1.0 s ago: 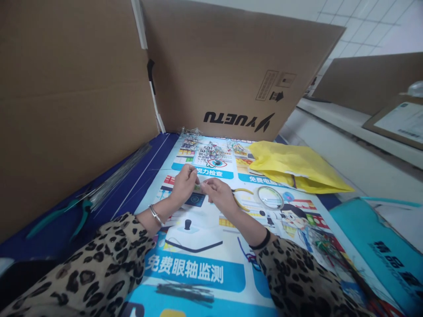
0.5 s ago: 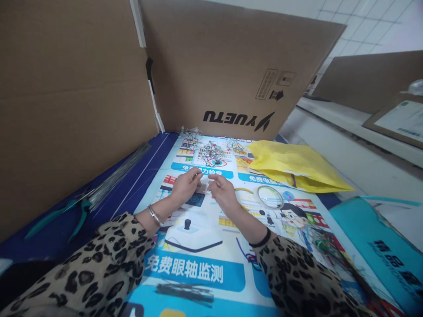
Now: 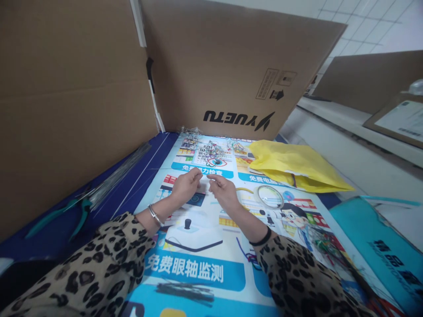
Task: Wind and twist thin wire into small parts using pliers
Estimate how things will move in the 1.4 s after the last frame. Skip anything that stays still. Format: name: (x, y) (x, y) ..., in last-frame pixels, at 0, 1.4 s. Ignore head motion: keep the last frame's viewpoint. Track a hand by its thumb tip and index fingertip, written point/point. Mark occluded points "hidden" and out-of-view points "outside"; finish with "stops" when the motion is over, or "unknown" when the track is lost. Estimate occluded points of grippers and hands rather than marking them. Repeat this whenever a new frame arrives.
left hand: (200, 176)/(201, 180) (202, 192)/(211, 192)

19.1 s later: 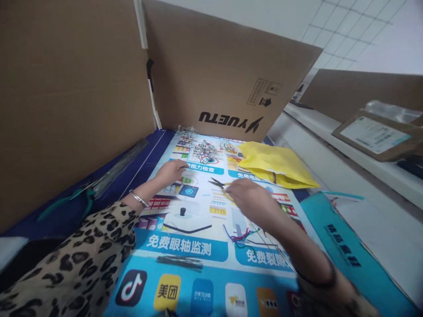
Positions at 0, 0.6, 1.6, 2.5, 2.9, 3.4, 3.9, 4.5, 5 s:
short thin wire piece: (188, 166) (189, 177) (190, 177) (186, 177) stops
left hand: (184, 169)/(188, 169) (182, 180)/(185, 183) (180, 180)/(186, 180) (177, 181)/(183, 179) (178, 178)/(182, 177) stops
right hand: (225, 191)/(220, 195) (195, 182)/(191, 177) (195, 183)/(193, 172) (193, 183)/(189, 173) (195, 181)/(191, 176) (195, 182)/(190, 177) (194, 180)/(190, 175) stops

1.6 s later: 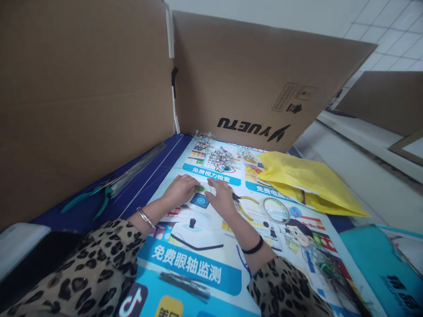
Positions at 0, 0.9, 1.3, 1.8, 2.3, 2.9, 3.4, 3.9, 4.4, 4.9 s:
short thin wire piece: (203, 185) (199, 185) (200, 185) (200, 184) (201, 182) (201, 182) (201, 182) (200, 181) (208, 178) (210, 177)
left hand: (193, 187)/(199, 188) (189, 188)/(196, 187) (191, 185)/(195, 185) (190, 185)/(197, 186) (191, 184)/(198, 184) (191, 184)/(199, 184) (190, 183)/(197, 183) (191, 183)/(198, 183) (182, 165)/(186, 165) (182, 169)/(184, 170)
right hand: (208, 192)/(207, 180) (206, 193)/(203, 181) (209, 190)/(204, 185) (208, 192)/(204, 185) (207, 189)/(203, 183) (207, 191)/(202, 182) (205, 189)/(203, 181) (205, 190)/(203, 181) (212, 182)/(209, 181) (214, 181)/(211, 180)

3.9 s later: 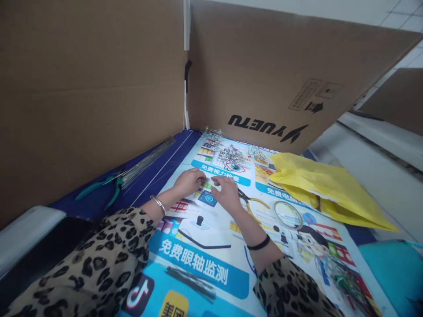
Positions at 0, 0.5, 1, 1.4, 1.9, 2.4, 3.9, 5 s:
short thin wire piece: (209, 179) (217, 175) (220, 175) (222, 176) (222, 176) (223, 175) (235, 174) hidden
long thin silver wire: hidden hidden hidden (192, 160) (194, 147) (202, 164) (208, 175) (268, 135)
left hand: (199, 180)/(206, 181) (191, 160)/(195, 161) (190, 165)/(192, 167) (186, 166)/(188, 167) (195, 152)/(197, 152) (200, 165)/(204, 167) (206, 184)/(206, 178) (268, 126)/(268, 139)
right hand: (214, 188)/(211, 179) (222, 180)/(218, 179) (224, 179)/(220, 178) (226, 178)/(222, 177) (225, 179)/(221, 177) (226, 177)/(224, 174) (236, 175)/(234, 182) (228, 199)/(227, 208)

